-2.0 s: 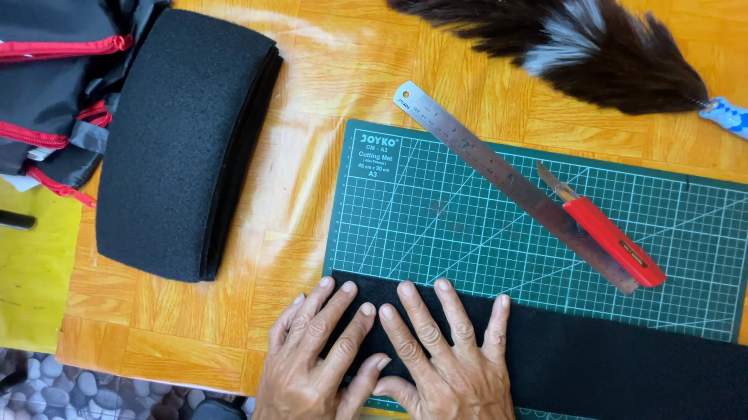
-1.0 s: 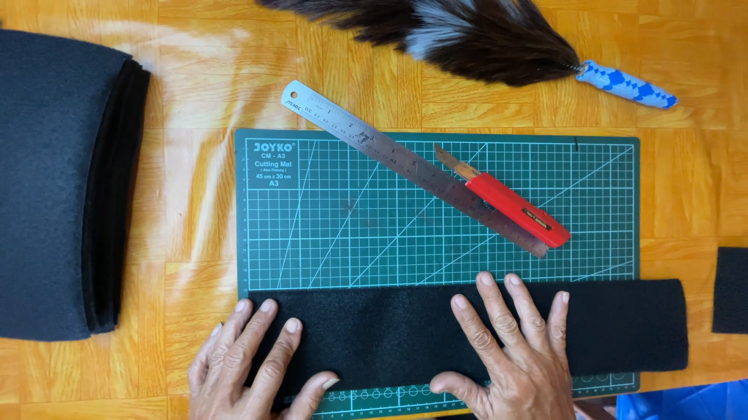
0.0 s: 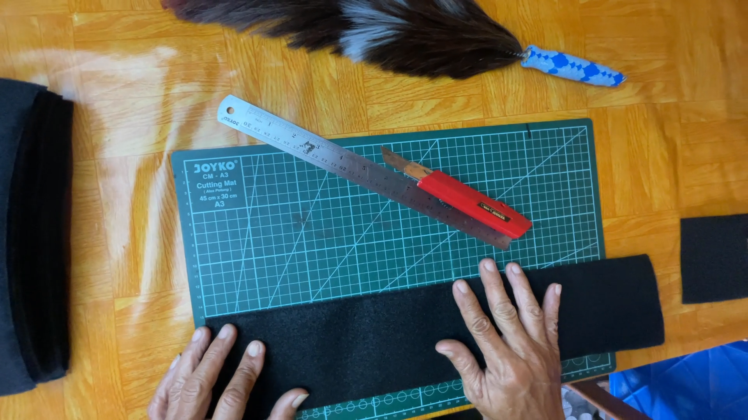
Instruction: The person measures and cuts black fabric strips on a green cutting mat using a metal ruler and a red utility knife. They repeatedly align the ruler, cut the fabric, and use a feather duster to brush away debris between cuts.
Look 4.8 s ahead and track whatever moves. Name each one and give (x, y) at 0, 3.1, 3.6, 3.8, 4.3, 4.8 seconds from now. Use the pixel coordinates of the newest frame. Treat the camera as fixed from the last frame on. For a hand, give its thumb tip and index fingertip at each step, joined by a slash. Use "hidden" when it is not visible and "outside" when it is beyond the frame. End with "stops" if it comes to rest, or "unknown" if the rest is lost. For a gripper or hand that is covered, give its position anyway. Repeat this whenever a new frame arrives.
left hand: (302, 381)/(258, 348) outside/(213, 378) outside/(212, 379) outside/(224, 371) outside/(248, 390) (438, 345)/(451, 321)

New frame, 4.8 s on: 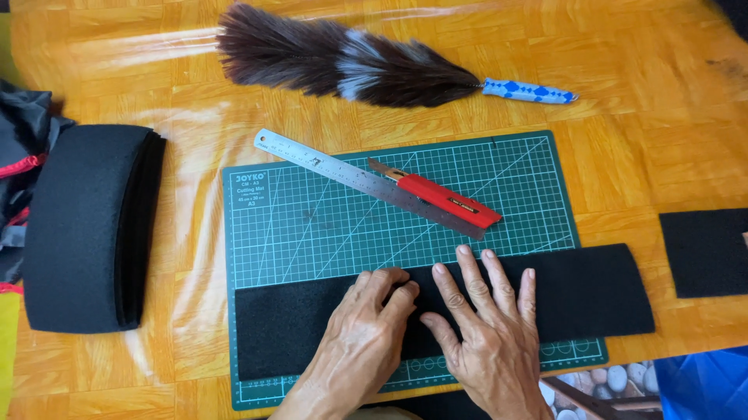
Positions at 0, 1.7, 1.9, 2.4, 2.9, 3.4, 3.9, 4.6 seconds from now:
red utility knife: (439, 196) (439, 196) (439, 196) (439, 196) (439, 196) (428, 189) (470, 151) (486, 167)
left hand: (403, 305)/(413, 284) (207, 366)/(229, 316) (216, 356)/(235, 315) (421, 321)/(426, 306) (431, 314)/(436, 282) (423, 321)/(431, 289) (422, 340)/(429, 310) (430, 340)/(436, 306)
right hand: (422, 318)/(432, 266) (468, 314)/(467, 258) (445, 311)/(456, 263) (427, 317)/(430, 269) (434, 317)/(434, 269) (434, 221)/(439, 178) (459, 182)/(466, 152) (414, 219)/(421, 193)

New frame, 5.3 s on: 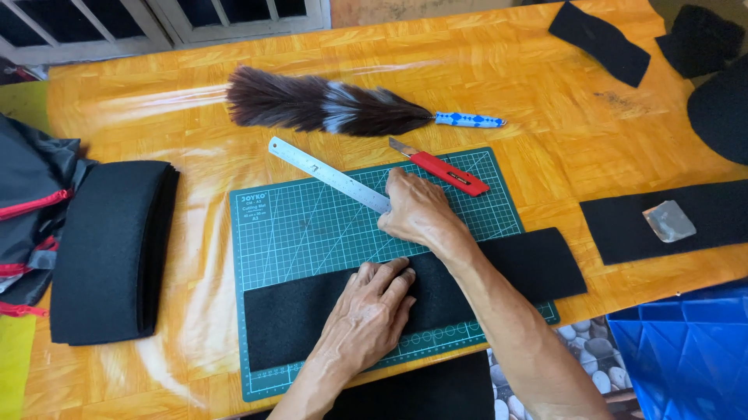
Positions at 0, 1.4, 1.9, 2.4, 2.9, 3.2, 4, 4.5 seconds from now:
metal ruler: (353, 189) (414, 286) (415, 291) (414, 285) stops
left hand: (411, 298)/(412, 270) (417, 292)/(409, 267) (421, 296)/(415, 262) (418, 296)/(415, 262) (419, 297)/(415, 258) (422, 297)/(418, 260) stops
right hand: (394, 215)/(392, 199) (426, 321)/(429, 286) (419, 325)/(419, 288) (411, 346)/(418, 290) (410, 340)/(415, 277) (410, 343)/(419, 284) (457, 380)/(451, 352) (437, 402)/(451, 374)

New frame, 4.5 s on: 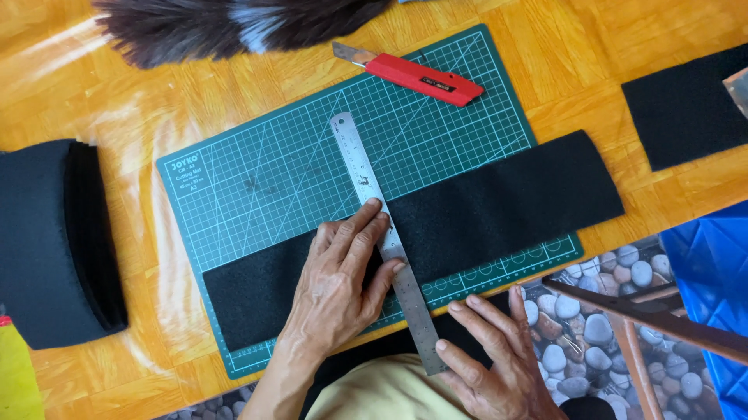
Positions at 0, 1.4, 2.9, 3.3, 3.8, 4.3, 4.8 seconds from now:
metal ruler: (387, 240) (382, 238) (379, 215) (377, 210) stops
right hand: (434, 365)/(441, 345) (405, 394)/(420, 342) (423, 341)/(428, 336) (422, 337)/(422, 333) stops

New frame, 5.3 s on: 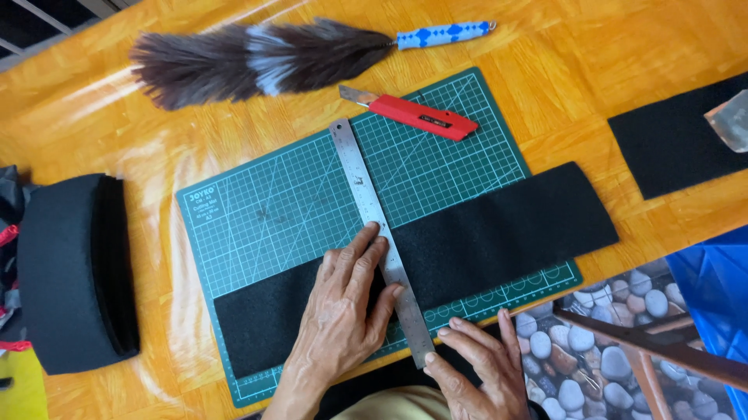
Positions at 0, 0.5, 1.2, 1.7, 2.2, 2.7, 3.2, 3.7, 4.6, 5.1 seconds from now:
left hand: (398, 286)/(383, 240) (399, 288)/(386, 245) (402, 290)/(387, 248) (402, 289)/(388, 248) (402, 289)/(388, 246) (402, 289)/(388, 246) (402, 286)/(388, 246) (408, 299)/(388, 249) (414, 308)/(387, 249) (413, 308)/(387, 250)

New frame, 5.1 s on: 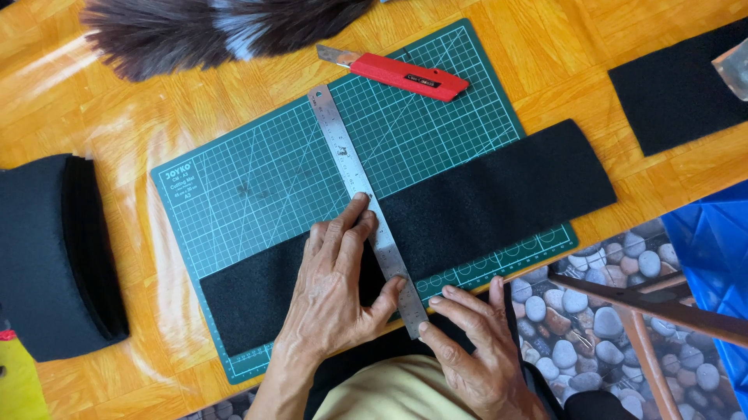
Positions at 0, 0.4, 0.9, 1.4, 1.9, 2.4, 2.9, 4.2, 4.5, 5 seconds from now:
metal ruler: (368, 210) (369, 210) (368, 210) (369, 214) (372, 218) (373, 222) (373, 221) (365, 209) (396, 186) (392, 181)
left hand: (404, 281)/(375, 222) (404, 282)/(375, 220) (403, 281)/(375, 221) (404, 283)/(376, 225) (407, 285)/(379, 226) (407, 287)/(380, 227) (407, 287)/(379, 226) (356, 305)/(328, 261) (258, 326)/(248, 299) (182, 351)/(180, 308)
right hand: (426, 331)/(419, 329) (430, 330)/(419, 329) (427, 330)/(419, 328) (415, 339)/(420, 322) (415, 336)/(419, 321) (415, 334)/(419, 319) (416, 335)/(420, 319) (428, 260)/(401, 222) (431, 256)/(408, 218) (411, 255)/(413, 225)

